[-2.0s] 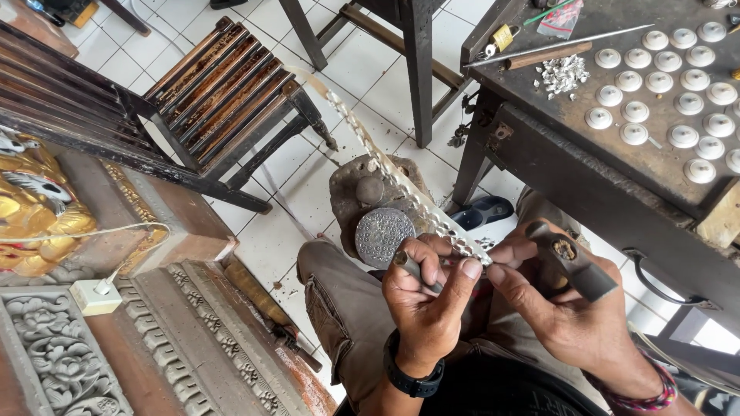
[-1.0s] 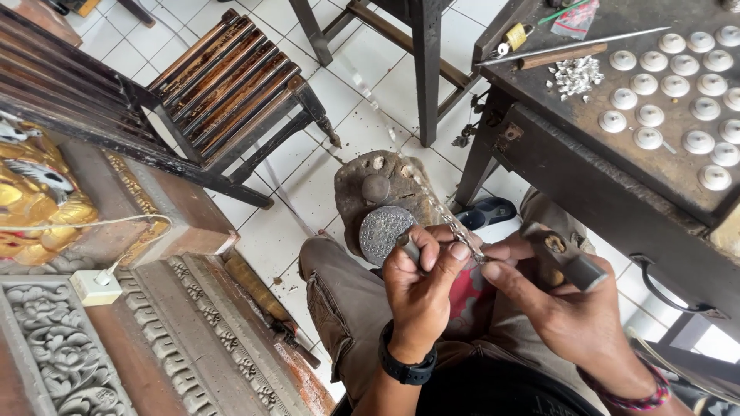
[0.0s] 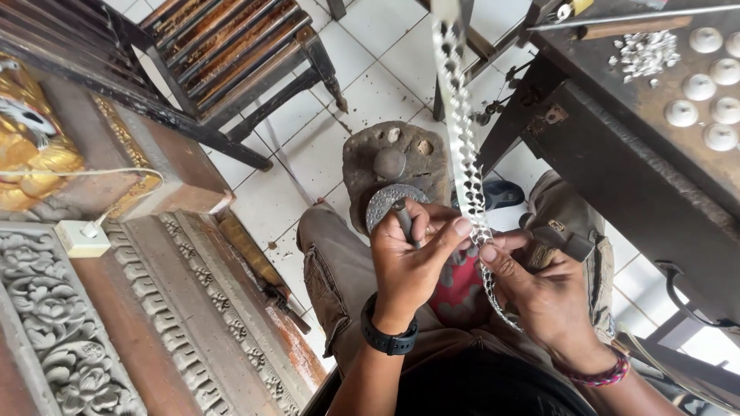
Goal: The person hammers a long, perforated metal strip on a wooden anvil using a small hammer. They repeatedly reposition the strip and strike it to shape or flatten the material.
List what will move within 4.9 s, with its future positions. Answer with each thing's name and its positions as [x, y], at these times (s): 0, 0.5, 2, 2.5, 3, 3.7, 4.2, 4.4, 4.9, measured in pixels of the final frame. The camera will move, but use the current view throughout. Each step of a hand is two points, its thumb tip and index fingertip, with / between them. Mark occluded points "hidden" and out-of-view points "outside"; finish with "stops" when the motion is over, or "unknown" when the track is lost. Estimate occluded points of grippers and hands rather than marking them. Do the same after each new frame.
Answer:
long perforated metal strip: [474, 208] [469, 198] [416, 181] [420, 188] [420, 186] [420, 186] [421, 185] [421, 185] [418, 175]
small hammer: [553, 242] [522, 220] [462, 191] [466, 198] [467, 198] [466, 198] [467, 197] [466, 198] [483, 187]
small steel punch: [405, 221] [364, 203] [388, 180] [395, 183] [389, 186] [403, 187] [409, 188] [411, 189] [415, 191]
left hand: [462, 226]/[425, 240] [393, 202]/[382, 219] [395, 184]/[391, 176] [401, 186]/[400, 179] [377, 182]/[384, 178] [412, 191]/[408, 178] [418, 192]/[413, 178] stops
right hand: [485, 251]/[489, 252] [476, 234]/[469, 230] [427, 204]/[433, 210] [429, 211]/[434, 219] [428, 209]/[433, 221] [428, 207]/[434, 221] [428, 208]/[434, 220] [428, 208]/[434, 220] [475, 207]/[481, 222]

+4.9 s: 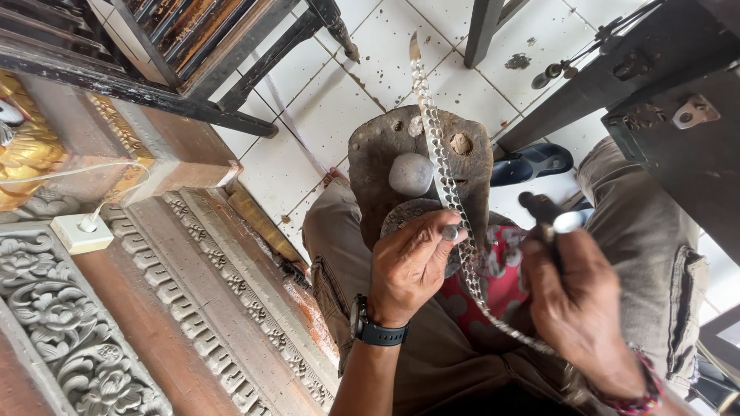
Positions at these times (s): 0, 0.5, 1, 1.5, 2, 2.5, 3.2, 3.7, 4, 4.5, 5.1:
long perforated metal strip: [454, 208] [455, 229] [457, 228] [460, 222] [460, 223] [475, 218] [475, 226] [470, 226] [473, 231] [450, 201] [457, 228]
small hammer: [548, 220] [555, 233] [528, 201] [532, 197] [531, 203] [578, 212] [595, 220] [577, 211] [563, 201] [547, 205] [534, 203]
small steel punch: [450, 232] [446, 229] [446, 233] [457, 246] [424, 229] [409, 241] [417, 257] [406, 251] [390, 222] [413, 223] [413, 214]
left hand: [459, 233]/[455, 216] [453, 235]/[452, 220] [455, 236]/[457, 222] [460, 242]/[465, 230] [431, 230]/[431, 218] [462, 234]/[433, 248] [463, 249]/[431, 267] [452, 243]/[426, 255] [394, 232]/[406, 243] [451, 226]/[414, 231] [453, 220]/[417, 223]
right hand: [535, 248]/[543, 272] [496, 248]/[511, 262] [469, 236]/[501, 247] [470, 235]/[500, 241] [474, 233]/[498, 244] [486, 236]/[528, 254] [491, 244]/[544, 267] [485, 253]/[538, 262] [482, 236]/[532, 255] [469, 234]/[490, 243] [468, 232]/[501, 243]

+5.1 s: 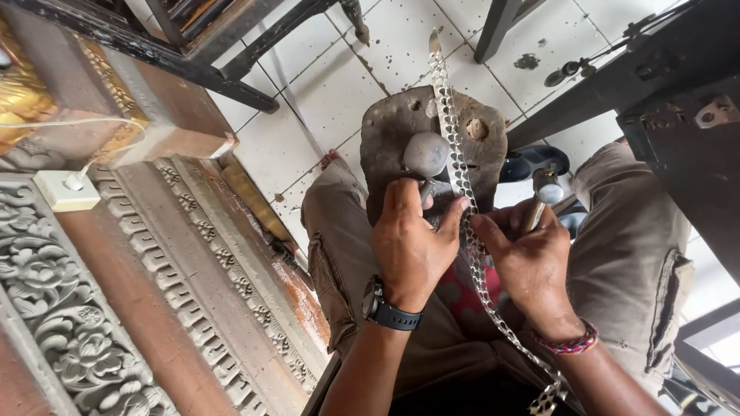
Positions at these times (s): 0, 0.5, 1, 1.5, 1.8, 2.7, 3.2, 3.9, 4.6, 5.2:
long perforated metal strip: [467, 210] [471, 211] [465, 198] [468, 203] [469, 201] [475, 203] [468, 237] [467, 245] [467, 244] [465, 250]
small hammer: [545, 192] [546, 189] [544, 184] [543, 186] [543, 185] [536, 187] [564, 235] [574, 238] [496, 223] outside
small steel punch: [425, 192] [420, 198] [431, 197] [454, 201] [459, 204] [475, 225] [470, 222] [471, 223] [468, 218] [460, 225]
left hand: [465, 201]/[428, 201] [410, 193]/[423, 178] [411, 186]/[429, 177] [462, 208]/[461, 189] [467, 209]/[469, 193] [475, 224]/[483, 211] [465, 228]/[472, 207] [467, 227]/[469, 206] [462, 228]/[462, 206] [459, 228]/[459, 211]
right hand: [475, 217]/[507, 230] [481, 214]/[515, 225] [479, 213]/[513, 224] [482, 217]/[513, 227] [480, 215]/[512, 226] [490, 210]/[509, 225] [569, 278]/[568, 230] [565, 297]/[589, 266] [536, 288]/[521, 261] [648, 350]/[635, 341]

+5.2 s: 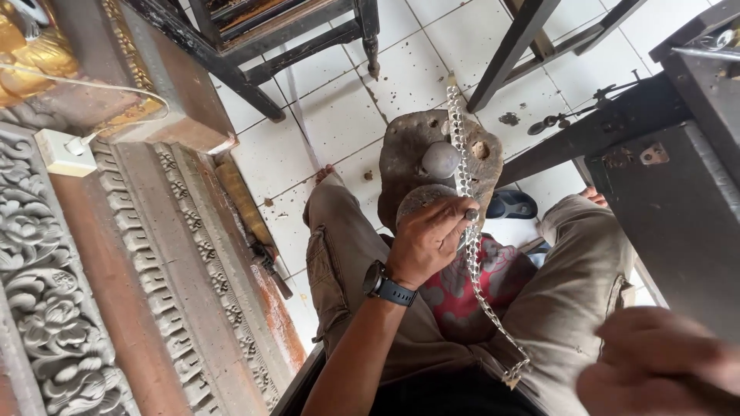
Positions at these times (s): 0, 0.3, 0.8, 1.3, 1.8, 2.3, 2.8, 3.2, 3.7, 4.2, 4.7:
long perforated metal strip: [472, 235] [472, 234] [474, 235] [481, 232] [472, 219] [490, 212] [532, 220] [574, 240] [682, 253] outside [567, 228]
small hammer: [705, 391] [615, 312] [503, 216] [554, 224] [523, 201] [556, 196] [612, 209] [669, 224] outside outside [663, 234]
small steel punch: [471, 214] [473, 208] [476, 212] [475, 211] [462, 187] [439, 204] [459, 214] [495, 217] outside outside [523, 244]
left hand: [466, 219]/[474, 199] [469, 216]/[476, 194] [463, 227]/[476, 198] [474, 216]/[483, 197] [469, 189]/[474, 180] [471, 198]/[455, 208] [513, 229]/[473, 235] [533, 230]/[507, 237] outside outside [587, 245]/[557, 251]
right hand: [608, 328]/[598, 321] [624, 322]/[674, 279] [543, 283]/[526, 238] [543, 246]/[551, 236] [474, 233]/[497, 241] [491, 232]/[522, 240] [529, 258]/[576, 266] [583, 283]/[636, 291] [729, 348]/outside outside [593, 279]/[613, 290]

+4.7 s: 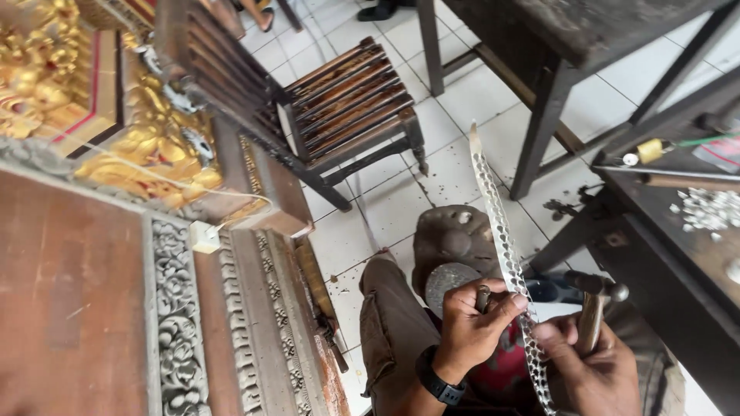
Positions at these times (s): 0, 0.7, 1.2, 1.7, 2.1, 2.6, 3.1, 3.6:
long perforated metal strip: [518, 289] [496, 285] [508, 308] [511, 307] [552, 308] [544, 282] [539, 283] [538, 297]
small hammer: [594, 296] [569, 313] [575, 329] [571, 324] [611, 330] [592, 303] [586, 302] [590, 315]
small steel punch: [482, 298] [465, 301] [463, 307] [469, 306] [438, 285] [421, 275] hidden hidden
left hand: [523, 299]/[508, 304] [500, 299]/[490, 299] [495, 303]/[498, 306] [501, 303]/[500, 305] [458, 279]/[457, 287] [445, 281]/[420, 274] [469, 303]/[430, 294] [463, 306]/[439, 285]
right hand: [548, 330]/[565, 340] [522, 329]/[526, 321] [527, 352]/[528, 347] [523, 342]/[525, 347] [560, 345]/[564, 338] [549, 319]/[554, 317] [545, 320]/[549, 314] [548, 329]/[552, 327]

